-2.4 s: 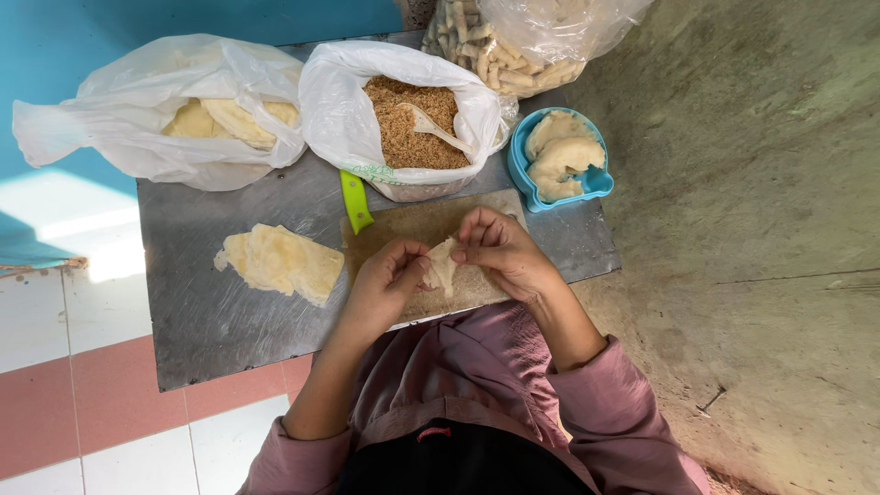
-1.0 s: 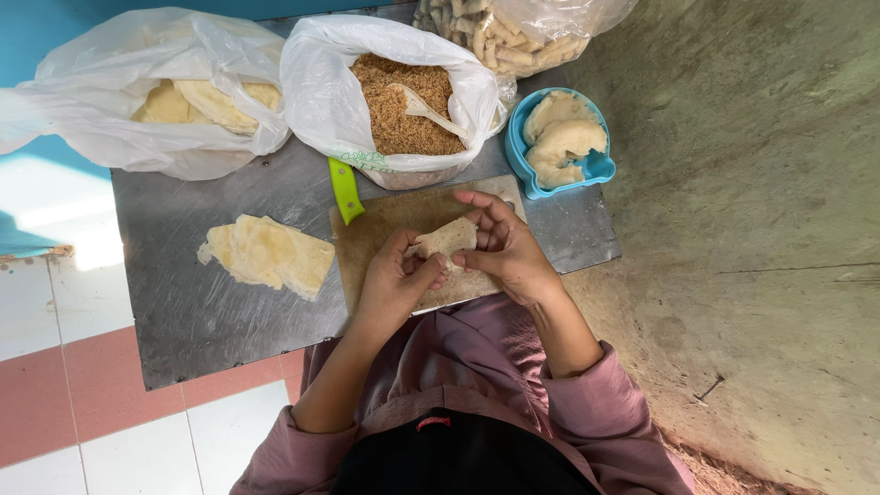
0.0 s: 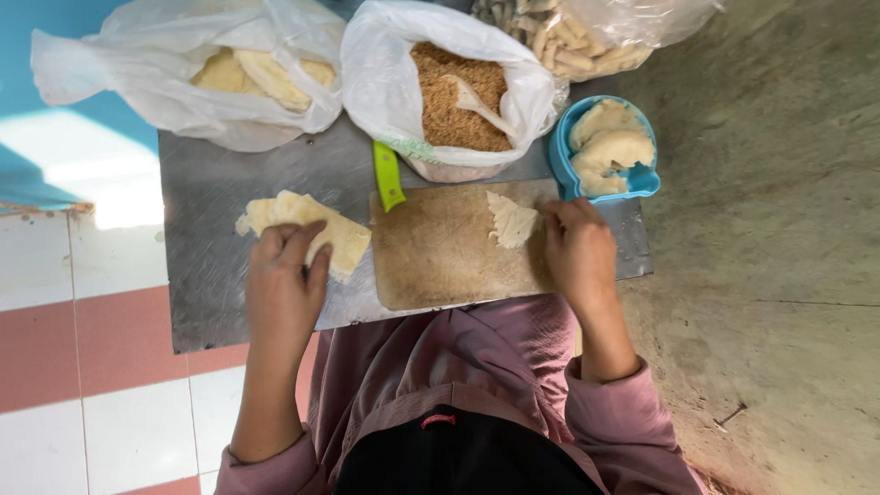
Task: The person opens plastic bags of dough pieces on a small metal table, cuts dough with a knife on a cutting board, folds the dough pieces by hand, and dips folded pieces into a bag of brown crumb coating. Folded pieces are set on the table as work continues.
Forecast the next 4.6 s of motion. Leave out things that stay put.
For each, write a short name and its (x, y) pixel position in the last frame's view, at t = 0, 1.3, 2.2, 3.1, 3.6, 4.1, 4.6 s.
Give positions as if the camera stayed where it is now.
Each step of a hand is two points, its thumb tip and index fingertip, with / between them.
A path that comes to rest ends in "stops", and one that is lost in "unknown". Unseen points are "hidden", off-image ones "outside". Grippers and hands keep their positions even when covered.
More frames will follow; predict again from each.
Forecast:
torn dough wrapper scrap: (510, 220) (510, 220) (510, 220) (510, 220) (510, 220) (502, 218) (513, 239)
pale dough wrapper: hidden (439, 249) (467, 248) (498, 229) (468, 241) (494, 257) (458, 231)
pale dough wrapper: hidden hidden hidden (372, 255) (340, 245) stops
left hand: (329, 248)/(320, 223) (422, 255)/(420, 236) (447, 267)/(452, 252) (337, 257)/(338, 249) (450, 270)/(453, 249) (467, 253)/(464, 239) (425, 220)/(412, 210)
right hand: (549, 214)/(546, 205) (454, 251)/(449, 242) (461, 266)/(466, 254) (526, 234)/(520, 232) (464, 272)/(478, 241) (508, 223)/(518, 209) (516, 224)/(512, 216)

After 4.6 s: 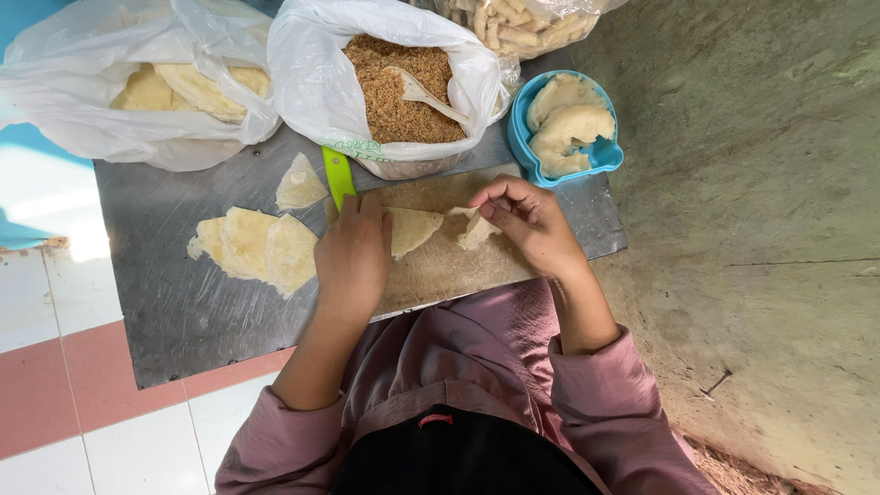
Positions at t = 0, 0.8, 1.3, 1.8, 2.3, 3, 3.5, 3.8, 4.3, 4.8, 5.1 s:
torn dough wrapper scrap: (477, 228) (475, 258) (491, 233) (487, 191) stops
pale dough wrapper: (411, 228) (438, 257) (438, 257) (438, 257) (431, 247) (431, 247) (439, 253) stops
left hand: (389, 218)/(375, 209) (460, 249)/(450, 210) (420, 236)/(420, 226) (445, 251)/(428, 225) (433, 271)/(431, 264) (425, 268)/(420, 261) (423, 292)/(428, 265) (431, 298)/(429, 265) (432, 298)/(428, 264) (434, 279)/(432, 267) (432, 273)/(405, 248)
right hand: (483, 212)/(477, 203) (475, 242)/(462, 213) (489, 217)/(481, 204) (446, 249)/(443, 240) (446, 268)/(445, 258) (446, 270)/(454, 259) (589, 171)/(586, 158) (581, 189)/(575, 168) (480, 251)/(437, 225) (473, 251)/(434, 220) (473, 222)/(455, 191)

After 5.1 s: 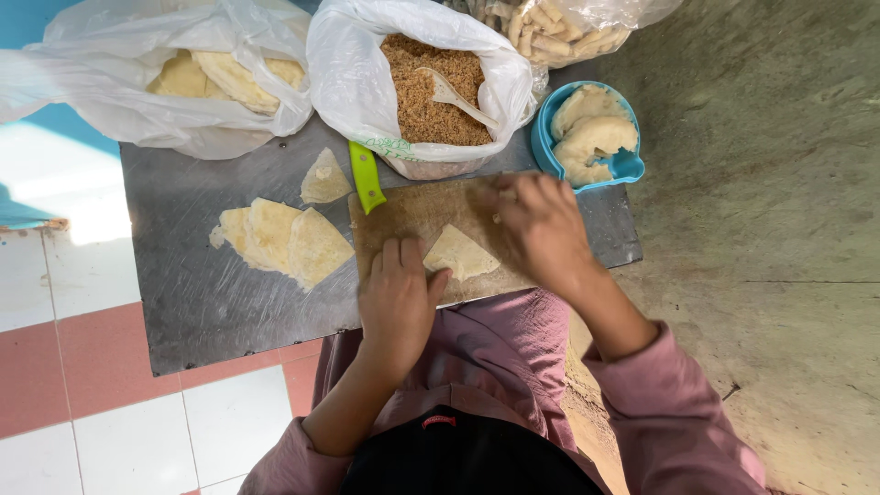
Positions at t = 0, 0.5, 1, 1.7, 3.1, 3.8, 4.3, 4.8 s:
white plastic spoon: (459, 100) (460, 99) (459, 91) (492, 108) (482, 259) (478, 133) (457, 104) (457, 104)
left hand: (448, 275)/(423, 248) (450, 274)/(440, 256) (450, 273)/(438, 243) (438, 263)/(429, 247) (434, 268)/(428, 249) (437, 264)/(440, 253) (446, 269)/(445, 261) (447, 270)/(444, 262)
right hand: (492, 226)/(477, 195) (492, 126)/(498, 112) (483, 94)/(476, 81) (533, 103)/(522, 100) (520, 281)/(510, 274) (520, 146)/(524, 133) (481, 254)/(493, 243) (485, 256)/(477, 243)

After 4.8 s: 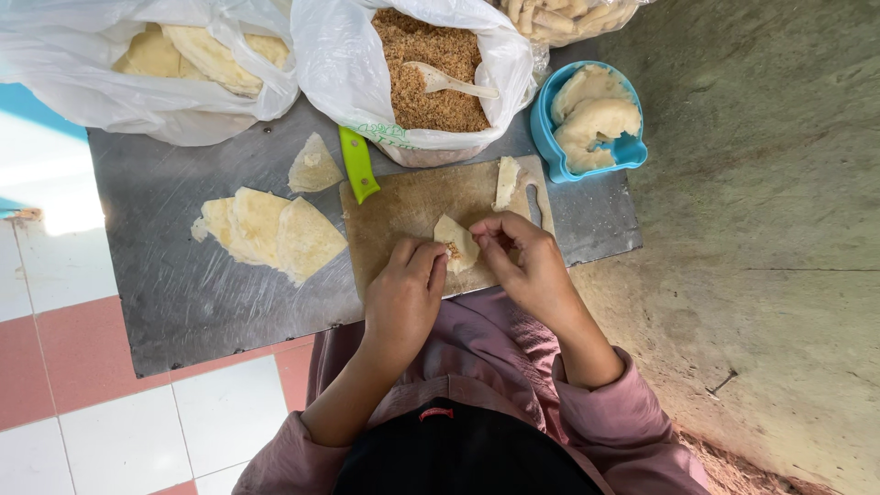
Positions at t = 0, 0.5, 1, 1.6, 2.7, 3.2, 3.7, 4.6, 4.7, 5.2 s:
pale dough wrapper: (455, 243) (450, 240) (448, 235) (446, 234) (446, 233) (444, 226) (437, 213) hidden hidden hidden
small triangular dough wrapper: (314, 166) (314, 166) (314, 166) (314, 166) (314, 166) (314, 166) (314, 166) (306, 164) (323, 175) (436, 216)
left hand: (443, 259)/(439, 250) (445, 267)/(451, 250) (426, 281)/(440, 249) (442, 252)/(433, 249) (440, 254)/(436, 242) (429, 256)/(425, 209) (404, 216)/(411, 160) (297, 166)/(289, 148) (302, 169)/(303, 151) (427, 231)/(422, 186)
right hand: (482, 243)/(474, 230) (464, 260)/(462, 245) (462, 254)/(472, 248) (454, 249)/(464, 242) (455, 254)/(457, 237) (470, 256)/(455, 206) (451, 225)/(451, 200) outside (527, 110)/(540, 107) (452, 221)/(447, 205)

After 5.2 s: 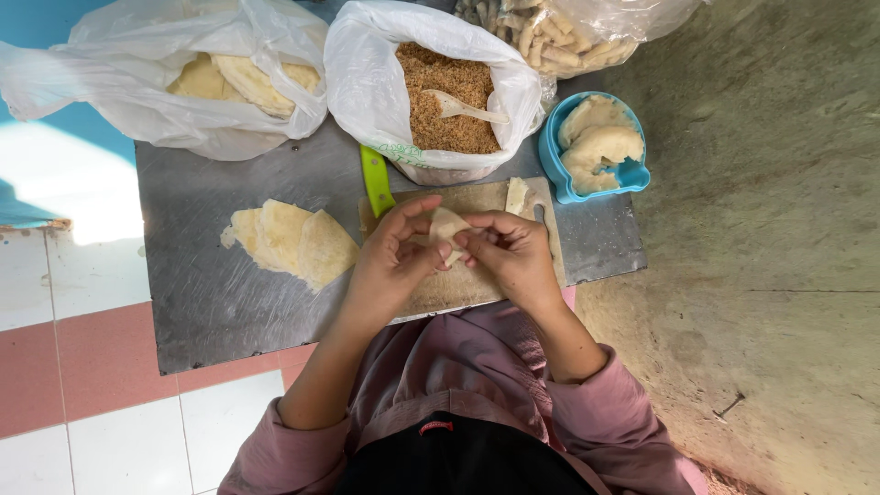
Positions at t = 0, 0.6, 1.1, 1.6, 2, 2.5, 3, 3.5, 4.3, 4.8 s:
small triangular dough wrapper: (448, 234) (433, 226) (452, 239) (448, 245) (366, 209) (328, 176) stops
pale dough wrapper: (327, 249) (327, 249) (327, 249) (327, 249) (320, 242) (312, 233) (428, 240) (428, 246) (343, 256) (312, 236)
pale dough wrapper: hidden hidden hidden hidden hidden hidden (431, 243) (434, 251) (482, 248) (456, 255)
left hand: (439, 247)/(436, 205) (413, 234)/(429, 207) (431, 256)/(433, 210) (423, 250)/(433, 221) (350, 210)/(352, 184) (271, 233)/(281, 231) (417, 267)/(418, 247) (425, 268)/(427, 260) (319, 254)/(317, 243) (438, 265)/(444, 251)
right hand: (463, 239)/(459, 223) (443, 282)/(436, 250) (455, 257)/(465, 245) (466, 259)/(468, 251) (476, 252)/(469, 242) (340, 263)/(332, 251) (435, 284)/(434, 259) (442, 280)/(444, 260) (503, 239)/(505, 230) (469, 278)/(478, 229)

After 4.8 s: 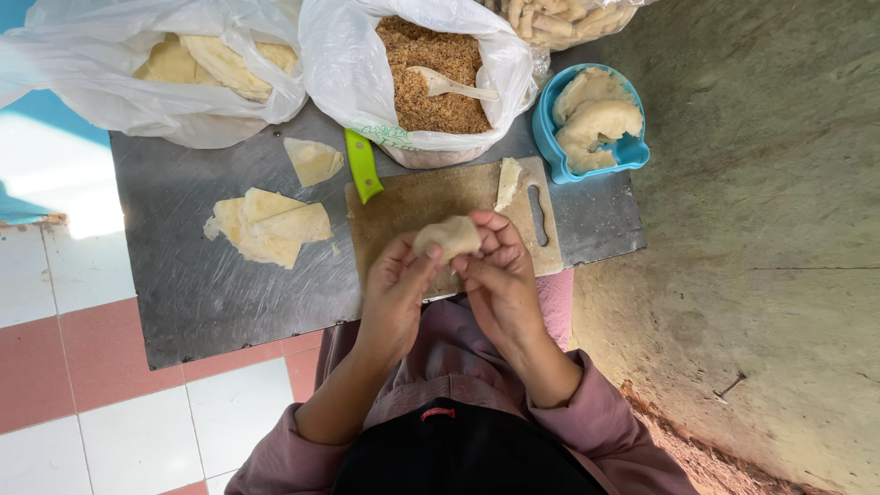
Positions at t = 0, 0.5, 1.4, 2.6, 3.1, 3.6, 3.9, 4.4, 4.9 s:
pale dough wrapper: (448, 239) (462, 266) (468, 244) (454, 250) (460, 250) (461, 253) (455, 253) (450, 252) (444, 253)
white plastic spoon: (457, 87) (457, 87) (457, 87) (457, 87) (462, 79) (458, 77) (477, 85) (499, 93) (480, 259)
left hand: (431, 250)/(437, 235) (456, 262)/(453, 243) (450, 247)/(443, 204) (429, 256)/(421, 254) (439, 262)/(430, 244) (438, 264)/(432, 250) (429, 257)/(425, 247) (426, 265)/(419, 238) (417, 271)/(409, 239)
right hand: (462, 262)/(470, 212) (477, 259)/(476, 251) (633, 179)/(610, 162) (489, 243)/(459, 211) (491, 96)/(498, 67) (482, 78)/(480, 70) (506, 75)/(500, 74) (552, 83)/(544, 83) (523, 256)/(519, 249)

